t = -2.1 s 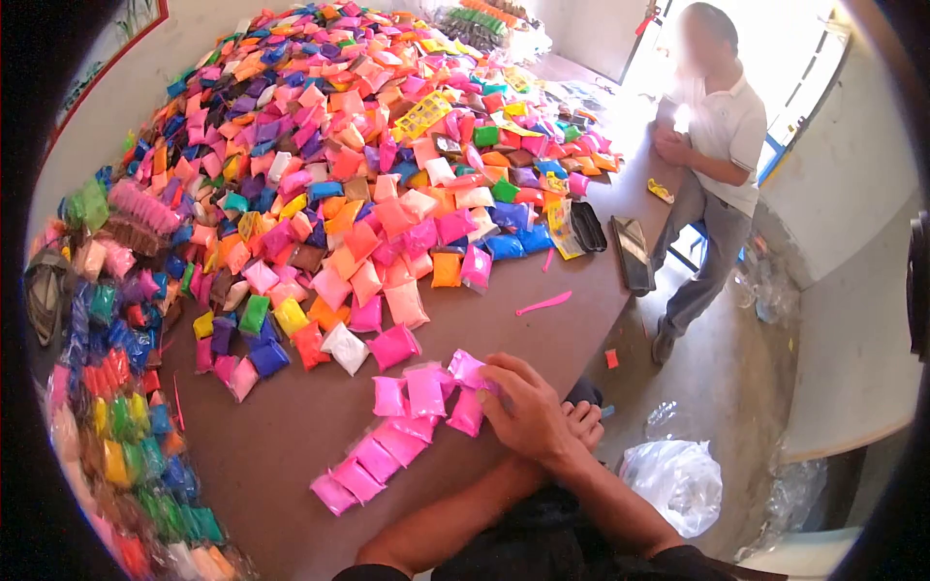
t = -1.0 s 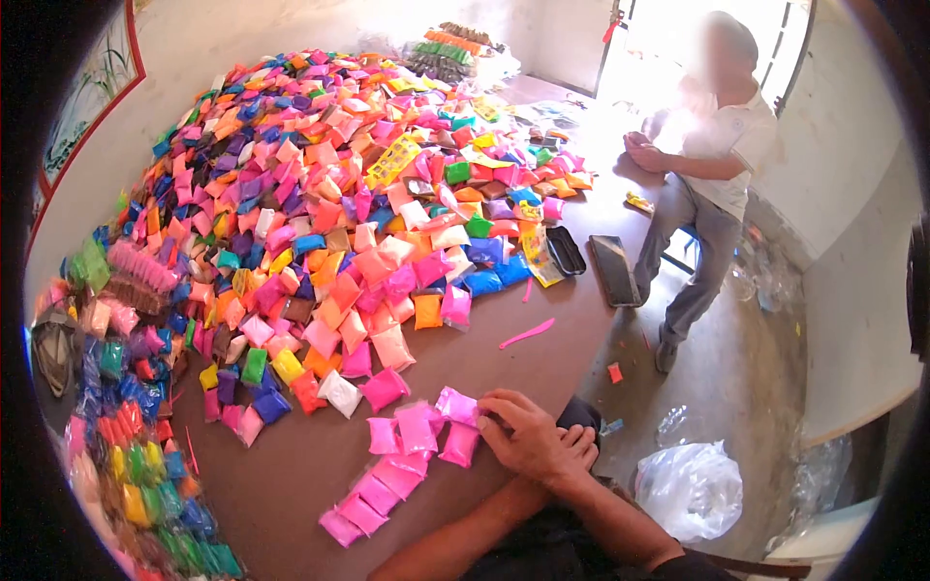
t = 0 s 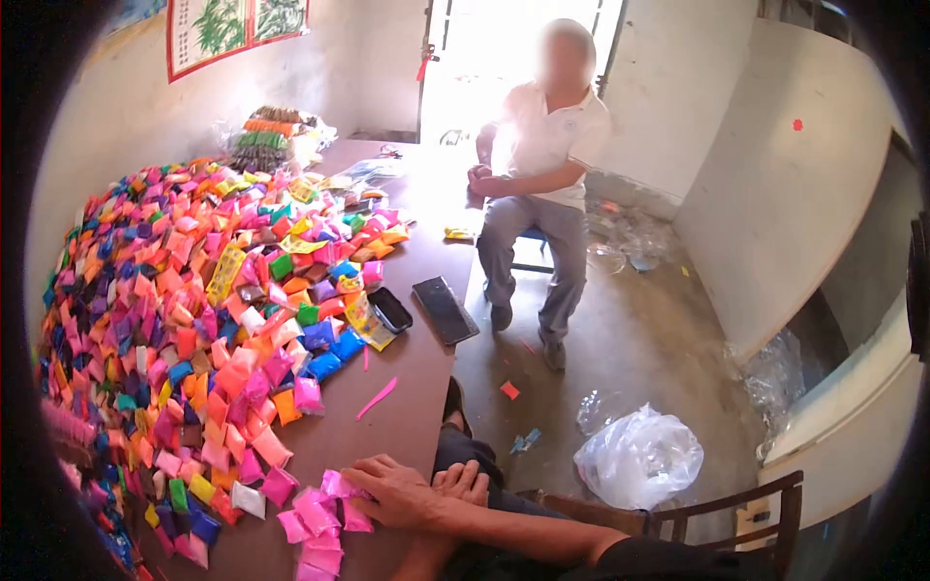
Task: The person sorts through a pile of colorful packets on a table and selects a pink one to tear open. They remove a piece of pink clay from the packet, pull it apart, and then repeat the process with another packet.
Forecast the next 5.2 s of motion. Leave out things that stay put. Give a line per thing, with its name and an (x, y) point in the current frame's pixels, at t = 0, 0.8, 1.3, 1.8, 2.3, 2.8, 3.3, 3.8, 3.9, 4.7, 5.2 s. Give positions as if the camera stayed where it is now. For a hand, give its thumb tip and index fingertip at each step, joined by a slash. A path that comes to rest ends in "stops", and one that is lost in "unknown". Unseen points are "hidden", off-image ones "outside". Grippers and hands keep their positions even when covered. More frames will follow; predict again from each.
pink clay packet: (337, 484) (474, 450) (430, 482) (370, 515) (382, 517) (381, 519) (367, 505) (367, 507) (370, 506) (418, 524) (444, 514)
pink plastic clay knife: (378, 397) (378, 397) (378, 397) (378, 397) (384, 390) (374, 397) (319, 521) (340, 524) (345, 522) (380, 524) (406, 524)
left hand: (483, 495)/(481, 479) (400, 491)/(372, 470) (339, 564)/(312, 548) (352, 492)/(329, 476) (384, 396)/(373, 394) (373, 397)/(373, 388) (317, 527)/(316, 529) (341, 527)/(335, 522) (345, 527)/(340, 523) (395, 521)/(381, 509) (422, 520)/(416, 517)
right hand: (358, 501)/(344, 471) (480, 463)/(478, 441) (444, 498)/(441, 474) (394, 532)/(382, 513) (396, 535)/(384, 514) (393, 534)/(382, 515) (382, 528)/(374, 511) (380, 528)/(376, 511) (382, 525)/(379, 509) (422, 523)/(392, 513) (445, 503)/(422, 512)

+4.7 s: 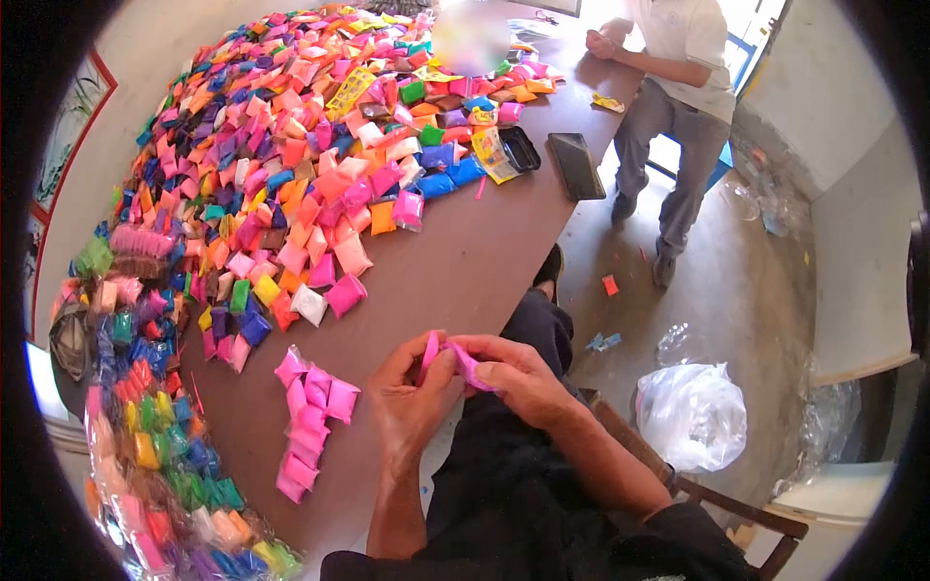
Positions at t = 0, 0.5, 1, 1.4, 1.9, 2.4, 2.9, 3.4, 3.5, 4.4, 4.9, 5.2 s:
pink clay packet: (469, 366) (502, 364) (499, 361) (497, 360) (495, 369) (494, 368) (492, 383) (513, 381) (520, 377) (564, 358) (547, 359) (529, 352)
pink plastic clay knife: (430, 353) (457, 361) (443, 352) (458, 374) (458, 378) (409, 346) (396, 365) stops
left hand: (447, 354)/(438, 337) (475, 362)/(470, 356) (448, 361)/(448, 354) (451, 380)/(454, 375) (451, 385)/(453, 376) (406, 352)/(400, 344) (465, 385)/(466, 371) (478, 383)/(474, 375) (483, 377)/(479, 371) (538, 383)/(539, 380) (533, 383)/(530, 386) (528, 372)/(526, 377)
right hand: (474, 364)/(448, 345) (508, 350)/(480, 354) (504, 341)/(486, 350) (493, 355)/(486, 354) (483, 377)/(480, 369) (482, 376)/(484, 362) (484, 383)/(486, 374) (502, 387)/(501, 377) (507, 385)/(507, 376) (558, 362)/(561, 342) (547, 364)/(558, 339) (538, 380)/(545, 369)

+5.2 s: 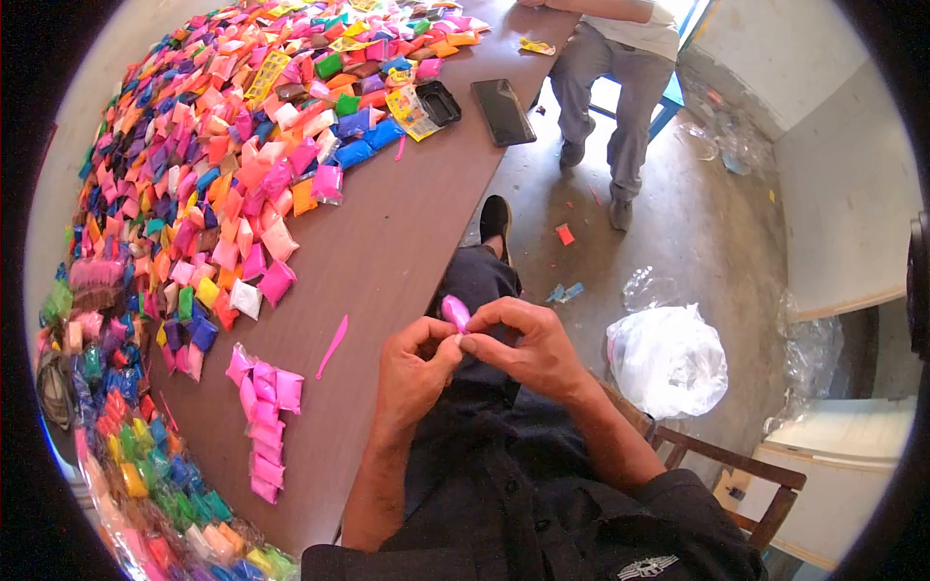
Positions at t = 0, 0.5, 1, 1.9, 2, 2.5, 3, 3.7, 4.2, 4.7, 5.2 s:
pink clay packet: (456, 314) (470, 310) (462, 321) (430, 310) stops
pink plastic clay knife: (333, 347) (333, 347) (333, 347) (341, 333) (341, 332) (403, 322) hidden hidden hidden hidden (400, 304)
left hand: (459, 336)/(458, 341) (463, 338)/(461, 342) (455, 342)/(453, 345) (335, 345)/(327, 344) (337, 346)/(329, 345) (396, 336)/(393, 325) (404, 342)/(400, 335) (403, 335)/(400, 332) (397, 340)/(393, 339) (398, 325)/(398, 318) (392, 324)/(393, 316)
right hand: (468, 343)/(476, 330) (479, 328)/(483, 328) (473, 335)/(478, 332) (422, 312)/(428, 308) (425, 312)/(431, 308) (416, 319)/(424, 315) (418, 320)/(428, 309) (420, 317)/(428, 298) (419, 314)/(425, 296) (419, 313)/(429, 293) (423, 316)/(432, 293)

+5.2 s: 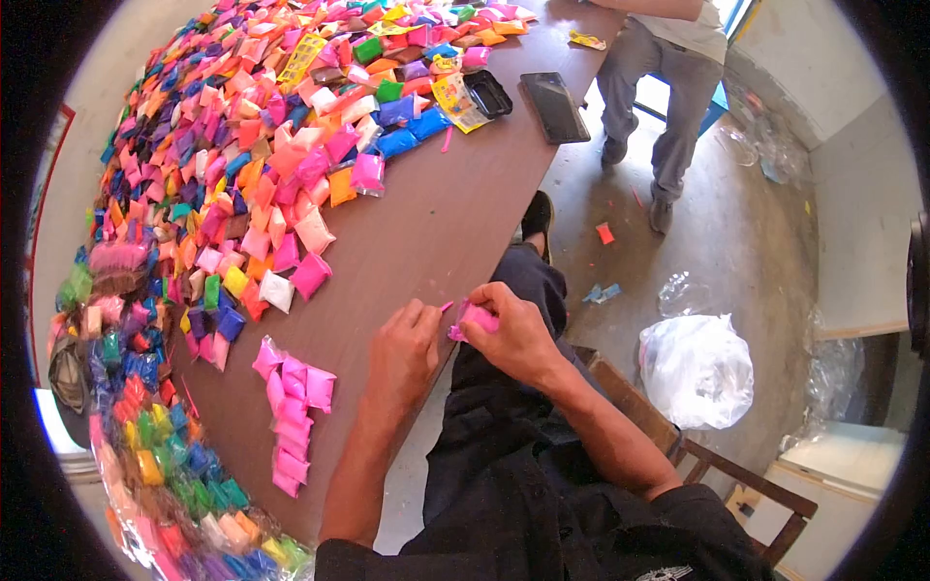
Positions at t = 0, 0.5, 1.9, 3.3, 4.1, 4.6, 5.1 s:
pink clay packet: (474, 321) (475, 321) (476, 324) (475, 281) (459, 301) stops
left hand: (434, 328)/(436, 320) (446, 334)/(449, 325) (439, 326)/(436, 320) (426, 308)/(426, 306) (441, 311)/(437, 311) (447, 316)/(442, 317) (443, 309)/(440, 313)
right hand: (468, 321)/(478, 297) (467, 319)/(476, 295) (468, 323)/(475, 292) (473, 284)/(482, 275) (466, 307)/(465, 297) (465, 309)/(463, 302) (464, 316)/(461, 304)

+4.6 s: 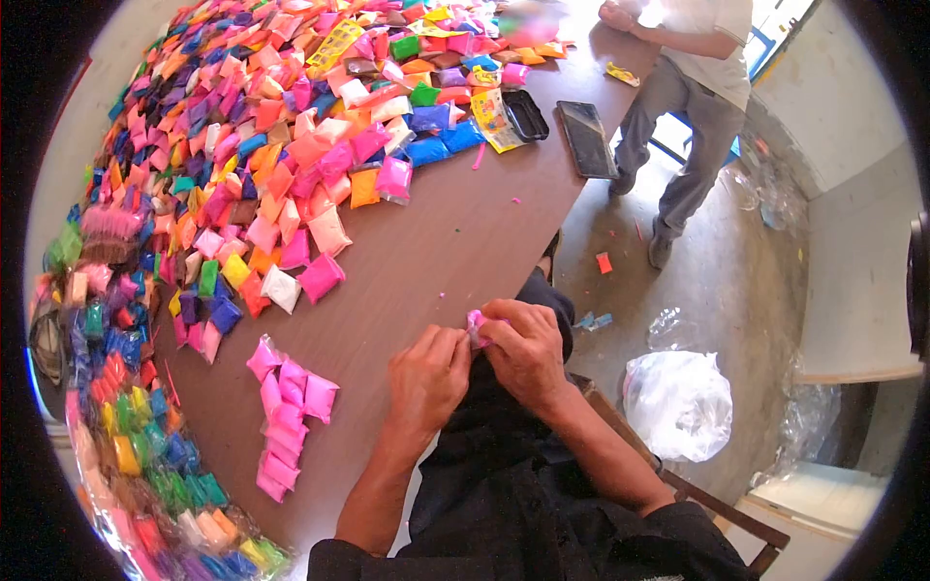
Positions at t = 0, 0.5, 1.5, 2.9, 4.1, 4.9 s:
pink clay packet: (477, 327) (477, 330) (477, 330) (495, 344) stops
pink plastic clay knife: hidden hidden hidden (470, 345) hidden (428, 313)
left hand: (468, 340)/(462, 340) (463, 332)/(459, 335) (452, 356)/(448, 357) (463, 352)/(460, 350) (475, 346)/(467, 351) (425, 326)/(421, 328)
right hand: (487, 334)/(487, 328) (485, 342)/(484, 330) (478, 363)/(479, 334) (488, 358)/(493, 329) stops

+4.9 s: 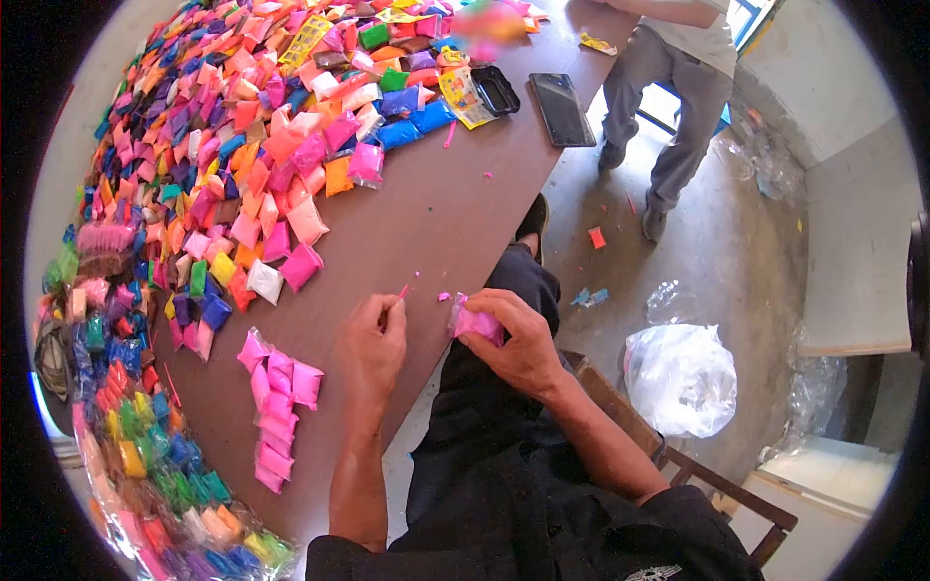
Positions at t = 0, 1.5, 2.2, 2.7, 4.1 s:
pink plastic clay knife: (403, 293) (441, 328) (441, 324) (443, 335) (446, 334)
left hand: (400, 306)/(397, 309) (434, 335)/(431, 334) (432, 328)/(429, 327) (435, 340)/(432, 337) (438, 345)/(433, 344)

